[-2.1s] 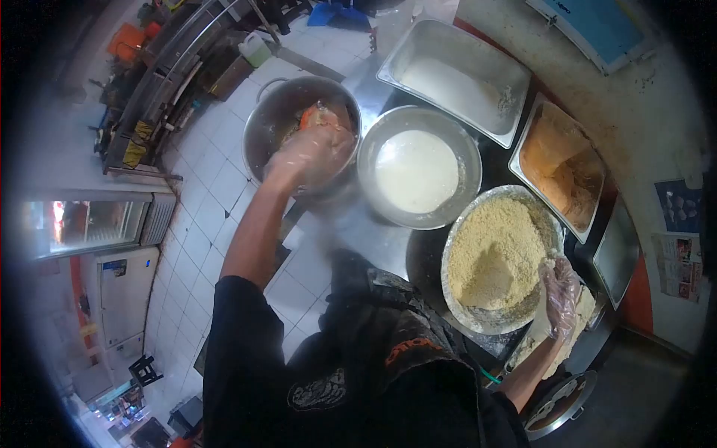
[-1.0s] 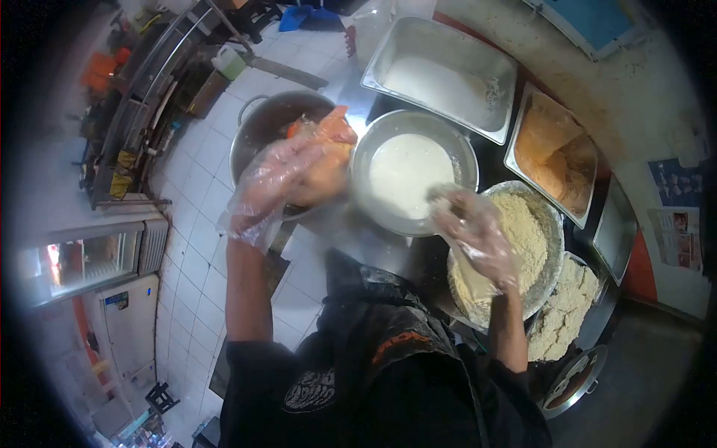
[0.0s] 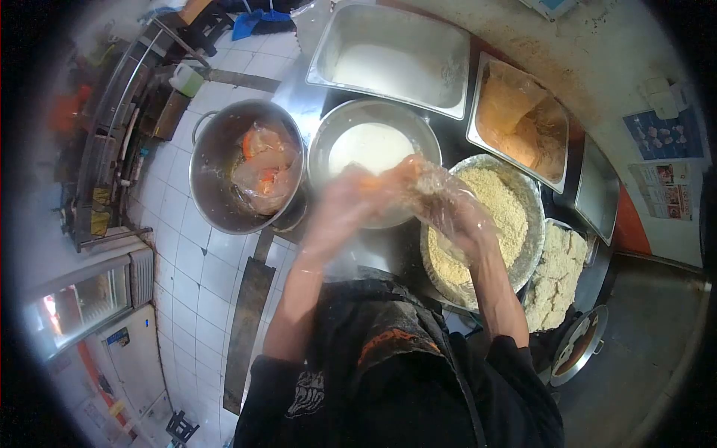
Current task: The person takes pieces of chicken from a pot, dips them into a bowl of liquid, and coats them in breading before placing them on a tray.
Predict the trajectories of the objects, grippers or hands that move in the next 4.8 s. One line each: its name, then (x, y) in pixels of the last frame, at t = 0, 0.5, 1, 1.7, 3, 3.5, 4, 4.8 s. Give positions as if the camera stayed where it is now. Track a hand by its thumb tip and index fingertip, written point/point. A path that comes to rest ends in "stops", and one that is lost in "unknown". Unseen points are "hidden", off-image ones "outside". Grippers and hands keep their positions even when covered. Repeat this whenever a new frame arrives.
chicken fillet piece: (387, 183) (393, 188) (395, 180) (396, 174) (383, 171) (397, 158) (372, 184) (389, 135)
left hand: (386, 200)/(381, 182) (392, 205)/(388, 184) (378, 179)/(373, 156) (407, 188)/(407, 163) (369, 147)/(373, 142) (343, 194)/(341, 178) (332, 214)/(327, 201) (346, 213)/(344, 203)
right hand: (425, 184)/(417, 164) (422, 187)/(409, 177) (422, 191)/(417, 177) (411, 176)/(412, 158) (404, 190)/(402, 177) (410, 150)/(409, 146) (372, 187)/(370, 186) (394, 133)/(403, 133)

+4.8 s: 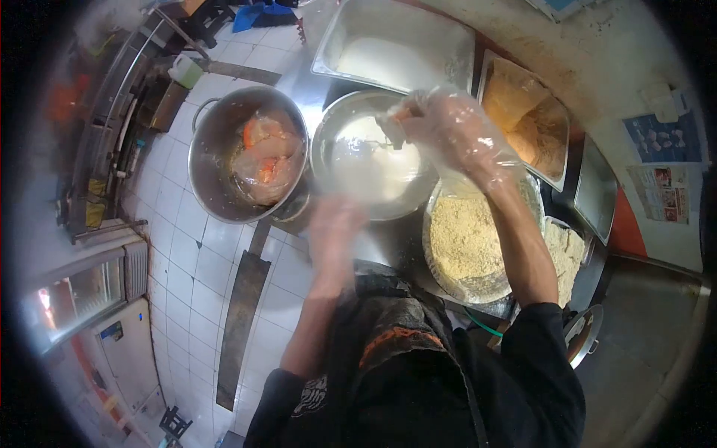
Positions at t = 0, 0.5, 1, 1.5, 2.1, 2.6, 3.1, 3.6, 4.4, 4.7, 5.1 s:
chicken fillet piece: (395, 125) (383, 132) (370, 154) (375, 160) (355, 166) (373, 158) (483, 201) (491, 217) hidden hidden hidden
left hand: (349, 203)/(347, 194) (403, 221)/(400, 215) (513, 215)/(519, 194) (469, 260)/(486, 239) (496, 283)/(511, 251) (450, 282)/(456, 260) (468, 284)/(472, 255) (471, 259)/(453, 231) (489, 246)/(469, 229) (522, 237)/(513, 221) (464, 232)/(470, 231)
right hand: (403, 122)/(411, 123) (387, 132)/(398, 136) (405, 177)/(406, 172) (406, 173)/(407, 164) (390, 175)/(390, 172) (397, 166)/(395, 167) (493, 204)/(489, 194) (494, 244)/(495, 251) (506, 240)/(487, 258) (516, 233)/(522, 218) (469, 194)/(467, 175)

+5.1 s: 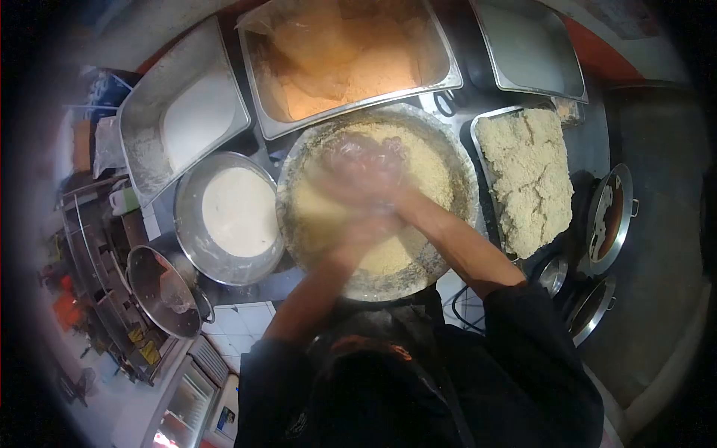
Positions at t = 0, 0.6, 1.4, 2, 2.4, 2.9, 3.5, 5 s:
right hand: (327, 189)/(322, 160) (345, 192)/(333, 169) (320, 213)/(317, 176) (366, 197)/(370, 180) (396, 234)/(409, 220) (357, 177)/(345, 152) (348, 195)/(332, 167) (345, 184)/(343, 162)

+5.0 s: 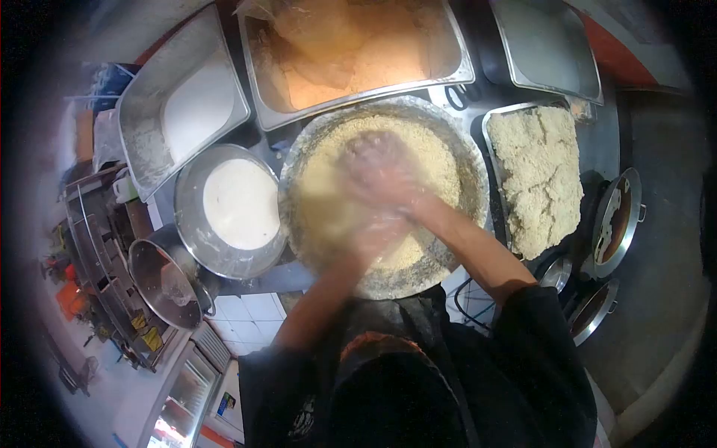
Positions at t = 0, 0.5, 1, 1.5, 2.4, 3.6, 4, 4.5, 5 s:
chicken fillet piece: hidden hidden hidden hidden (402, 175) (565, 168) (554, 132) (541, 123) (541, 123)
left hand: (412, 215)/(406, 196) (376, 239)/(389, 227) (401, 213)/(409, 197) (379, 225)/(389, 203) (377, 254)/(384, 249) (367, 243)/(367, 228) (362, 239)/(356, 223) (363, 237)/(352, 220) (299, 299)/(285, 289)
right hand: (350, 178)/(348, 155) (349, 198)/(346, 172) (361, 174)/(351, 151) (330, 187)/(327, 161) (404, 181)/(409, 176) (588, 183)/(592, 167) (582, 146)/(580, 144) (584, 149)/(587, 144) (583, 131)/(584, 117)

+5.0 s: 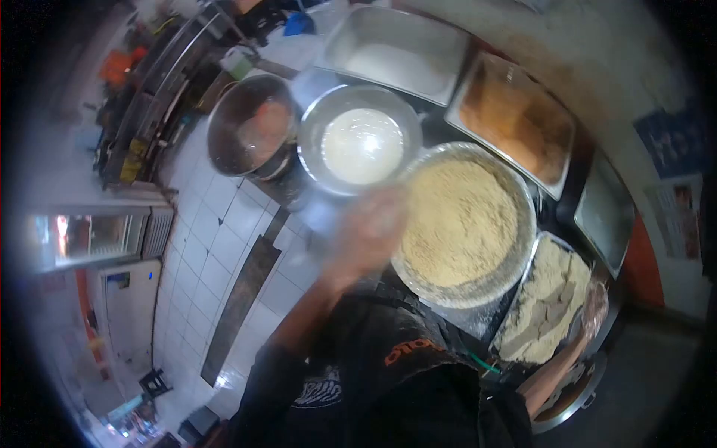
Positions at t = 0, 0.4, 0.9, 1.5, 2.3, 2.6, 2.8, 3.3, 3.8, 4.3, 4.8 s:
chicken fillet piece: hidden hidden (273, 134) (299, 165) (348, 174) (342, 181) (346, 187) (375, 139) (371, 152) (378, 132) (373, 134)
left hand: (403, 211)/(406, 194) (266, 138)/(265, 133) (272, 127)/(271, 131) (264, 131)/(296, 126) (331, 135)/(346, 147) (319, 123)/(326, 153) (322, 127)/(333, 157) (294, 154)/(318, 159) (297, 159)/(316, 163) (304, 161)/(320, 163) (326, 167)/(340, 172)
right hand: (593, 286)/(599, 279) (564, 231)/(574, 218) (505, 184)/(520, 169) (313, 148)/(316, 126) (341, 169)/(348, 172) (342, 178)/(339, 179) (349, 190)/(343, 182) (367, 121)/(368, 128) (364, 149)/(366, 147) (373, 116)/(383, 113) (364, 114)/(378, 119)

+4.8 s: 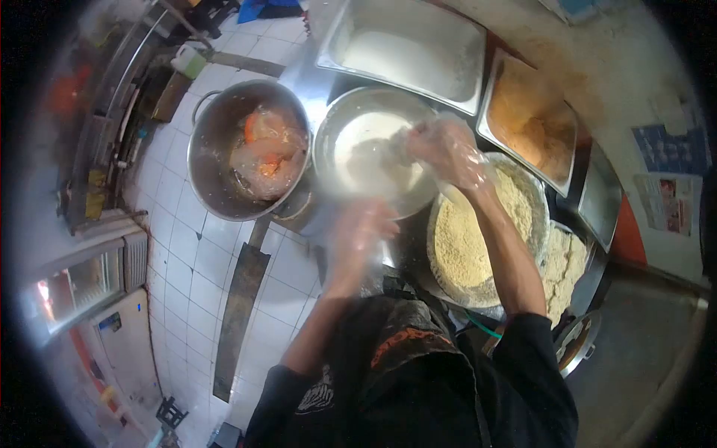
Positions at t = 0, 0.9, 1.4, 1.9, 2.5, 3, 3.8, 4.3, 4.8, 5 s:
chicken fillet piece: (403, 149) (399, 143) (401, 146) (416, 149) (491, 218) (480, 216) hidden hidden hidden hidden
left hand: (371, 202)/(380, 201) (418, 214)/(418, 209) (431, 236)/(425, 225) (443, 247)/(437, 237) (481, 255)/(474, 246) (474, 255)/(462, 249) (488, 242)/(494, 223) (494, 242)/(498, 232) (455, 246)/(464, 237) (449, 240)/(455, 233)
right hand: (407, 135)/(417, 137) (406, 132)/(410, 134) (407, 138)/(411, 139) (444, 147)/(437, 164) (514, 228)/(515, 233) (477, 251)/(470, 249) (496, 197)/(497, 180) (479, 219)/(481, 192) (460, 212)/(462, 183) (447, 209)/(452, 179)

